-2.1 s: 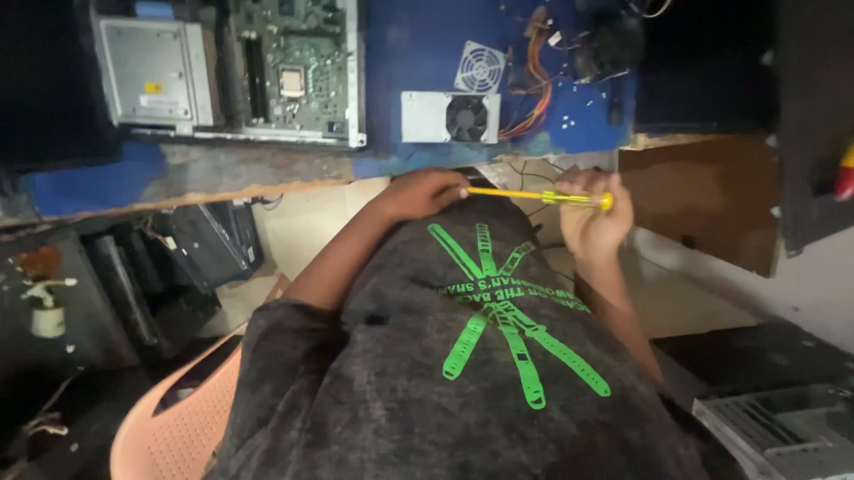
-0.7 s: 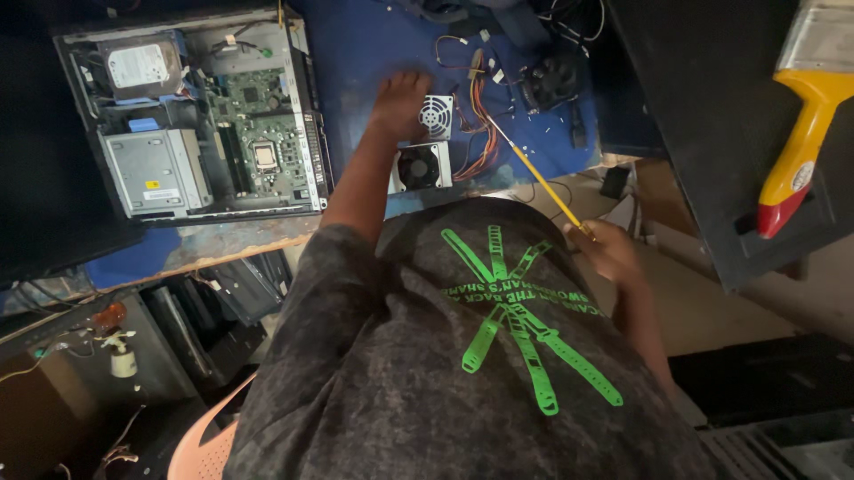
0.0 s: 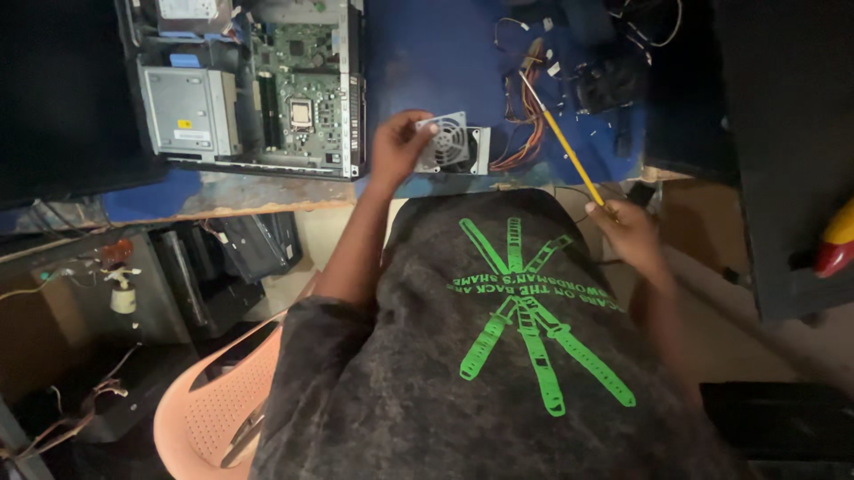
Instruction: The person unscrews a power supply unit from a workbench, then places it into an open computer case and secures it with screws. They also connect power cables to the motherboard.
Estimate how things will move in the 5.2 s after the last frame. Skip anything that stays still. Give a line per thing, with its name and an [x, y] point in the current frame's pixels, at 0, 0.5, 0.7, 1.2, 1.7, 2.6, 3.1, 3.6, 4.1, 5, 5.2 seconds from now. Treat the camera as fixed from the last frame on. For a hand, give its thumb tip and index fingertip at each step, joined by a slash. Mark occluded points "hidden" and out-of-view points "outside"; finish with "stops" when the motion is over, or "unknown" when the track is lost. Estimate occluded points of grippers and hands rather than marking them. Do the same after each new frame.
long yellow screwdriver: [574, 159] [557, 160] [555, 162] [557, 157] [550, 158] [544, 162] [605, 175] [617, 210] [621, 196] [627, 194] [637, 205]
square metal fan grille: [446, 139] [458, 144] [458, 143] [457, 140] [455, 142] [450, 147] [464, 134] stops
left hand: [435, 127]/[433, 118] [455, 131]/[442, 104] [455, 175]/[448, 119] [445, 169]/[450, 117] [445, 169]/[450, 116] [443, 180]/[442, 116] [543, 167]/[552, 158] [564, 139]/[568, 133] [563, 137]/[564, 134] [571, 140]/[569, 138] [581, 136]/[588, 128]
right hand: [590, 209]/[606, 231] [576, 209]/[579, 224] [575, 211]/[579, 229] [578, 208]/[583, 225] [569, 209]/[574, 223] [564, 210]/[573, 227] [602, 232]/[607, 252] [605, 265]/[603, 284] [611, 252]/[610, 274] [618, 254]/[615, 275] [624, 261]/[618, 281]

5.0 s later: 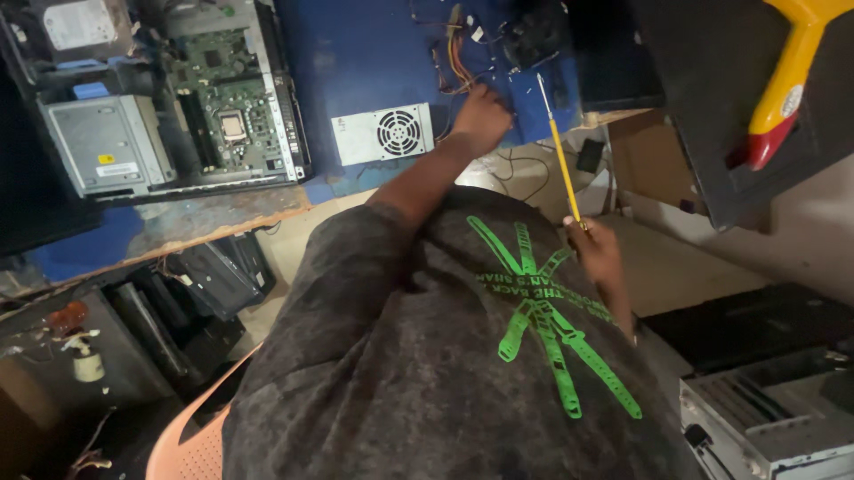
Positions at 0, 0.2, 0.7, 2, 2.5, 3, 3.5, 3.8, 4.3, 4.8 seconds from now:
long yellow screwdriver: [563, 163] [576, 171] [576, 189] [436, 172] [425, 176] [423, 183] [433, 211] [452, 223] [402, 150] [421, 104]
small silver screw: hidden hidden hidden [330, 114] [323, 120] [326, 130] [337, 153] [364, 178] hidden hidden
left hand: [500, 124]/[498, 123] [508, 118]/[513, 109] [528, 93]/[529, 90] [321, 122]/[327, 108] [319, 123]/[325, 110] [323, 133]/[331, 120] [330, 153]/[340, 145] [366, 183]/[374, 177] [397, 123]/[410, 119] [403, 109]/[431, 104]
right hand: [569, 221]/[572, 242] [577, 226]/[577, 247] [572, 242]/[571, 264] [471, 220]/[483, 224] [459, 226]/[472, 231] [466, 234]/[469, 231] [545, 268]/[519, 264] [531, 255]/[524, 237] [420, 150]/[430, 134] [426, 97]/[439, 75]

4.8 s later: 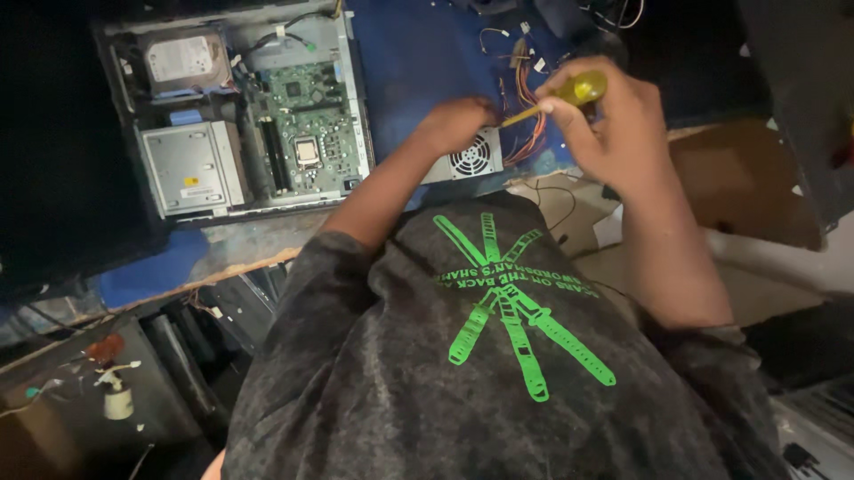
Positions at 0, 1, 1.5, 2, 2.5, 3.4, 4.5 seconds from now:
long yellow screwdriver: [539, 108] [531, 112] [523, 118] [525, 103] [541, 98] [557, 101] [539, 106]
left hand: [471, 130]/[498, 125] [460, 137]/[488, 132] [462, 139]/[490, 127] [520, 124]/[526, 100] [530, 117]/[541, 79] [549, 118]/[541, 99] [547, 122]/[570, 85]
right hand: [545, 101]/[560, 80] [533, 108]/[547, 88] [516, 124]/[538, 103] [493, 101]/[530, 79] [513, 99]/[563, 81] [543, 85]/[590, 100] [562, 113]/[566, 83]

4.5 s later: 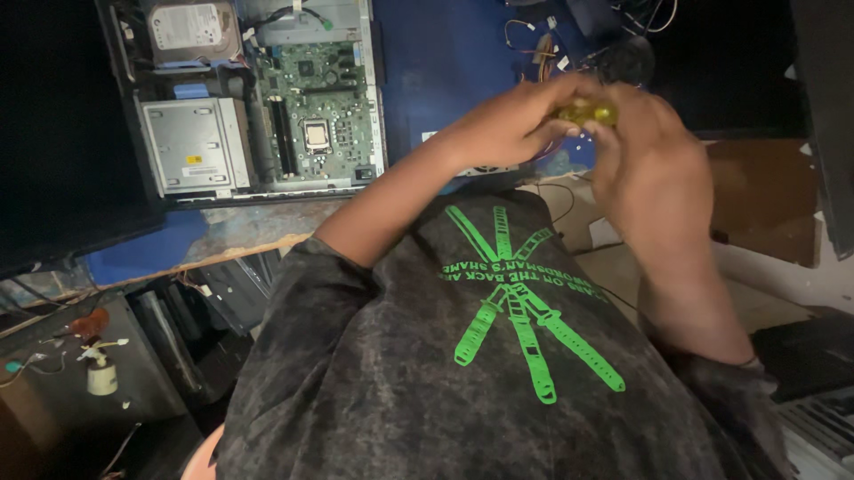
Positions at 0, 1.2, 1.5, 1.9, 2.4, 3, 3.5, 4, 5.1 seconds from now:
long yellow screwdriver: [574, 115] [579, 116] [557, 109] [550, 114] [540, 114] [528, 115] [525, 119] [535, 113] [536, 115]
grey power supply unit with wires: [460, 160] [460, 160] [460, 160] [439, 117] [470, 141] stops
left hand: [577, 131]/[605, 94] [574, 136]/[581, 121] [580, 136]/[590, 128] [557, 136]/[560, 107] [471, 170]/[487, 121] [476, 174]/[486, 122] [475, 169]/[483, 122] stops
right hand: [602, 127]/[611, 97] [541, 104]/[588, 120] [587, 111]/[615, 141] [604, 74]/[581, 126] [581, 94]/[609, 122] [548, 85]/[565, 127] [565, 79]/[557, 131] [579, 62]/[575, 114] [587, 60]/[565, 112]

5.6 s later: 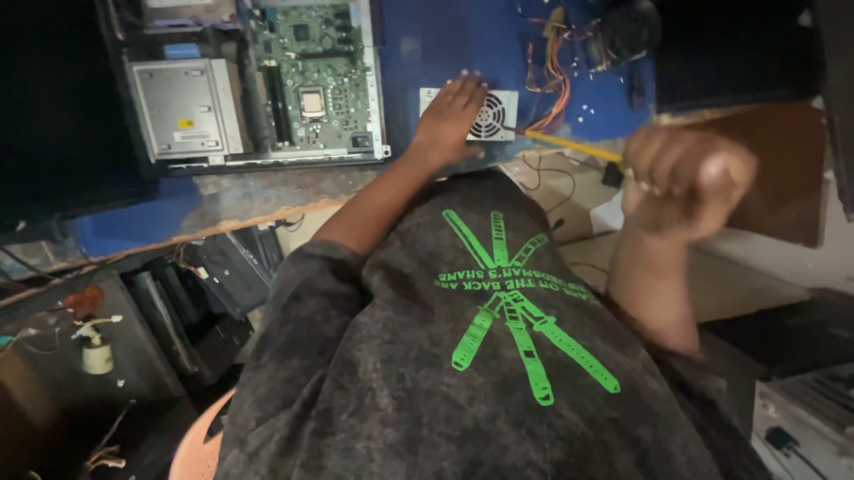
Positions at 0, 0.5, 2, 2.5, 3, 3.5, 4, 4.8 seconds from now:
long yellow screwdriver: [594, 151] [563, 217] [626, 256] [624, 215] [593, 174] [578, 169] [547, 172] [580, 186]
small silver screw: hidden hidden hidden [595, 105] [540, 103] [511, 116] [468, 117] [474, 121]
left hand: [480, 155]/[484, 84] [497, 198]/[500, 190] [611, 98]/[606, 98] [602, 103]/[606, 96] [533, 106]/[540, 98] [502, 116]/[508, 107] [462, 122]/[467, 116] [470, 120]/[478, 126]
right hand: [715, 169]/[681, 196] [645, 234]/[620, 241] [626, 304]/[622, 304] [632, 264]/[628, 265] [616, 216]/[625, 230] [606, 206]/[612, 214] [584, 211]/[594, 209] [625, 227]/[651, 212]

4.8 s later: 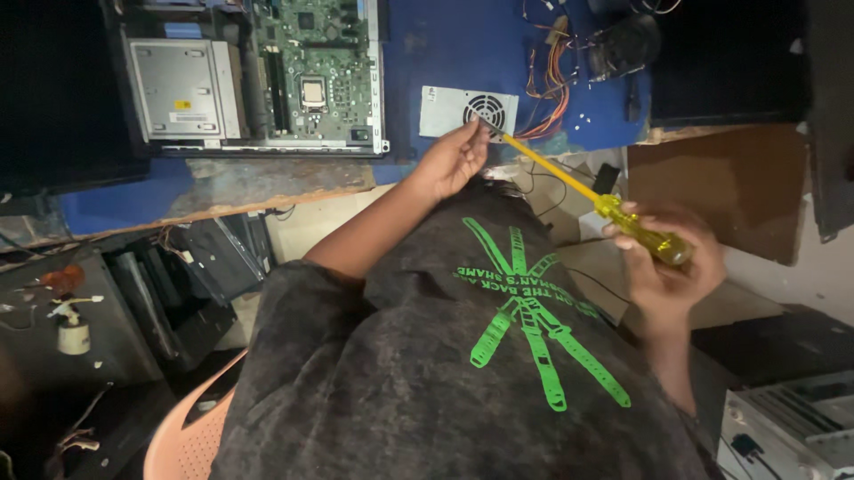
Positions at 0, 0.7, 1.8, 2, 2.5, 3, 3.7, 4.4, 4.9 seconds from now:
long yellow screwdriver: [582, 189] [582, 165] [556, 148] [553, 148] [546, 138] [550, 132] [568, 145] [567, 159] [557, 148]
left hand: [473, 117]/[481, 124] [534, 159]/[546, 151] [517, 146]/[526, 142] [519, 153]/[537, 142] [532, 147]/[545, 130] [530, 142]/[542, 132] [538, 152]/[537, 137] [529, 157]/[528, 147] [537, 154]/[532, 144]
right hand: [623, 232]/[649, 218] [598, 180]/[620, 155] [565, 172]/[575, 135] [547, 162]/[584, 132] [578, 162]/[565, 130] [568, 157]/[575, 126] [551, 176]/[548, 175] [589, 161]/[562, 195] [589, 115]/[550, 155]

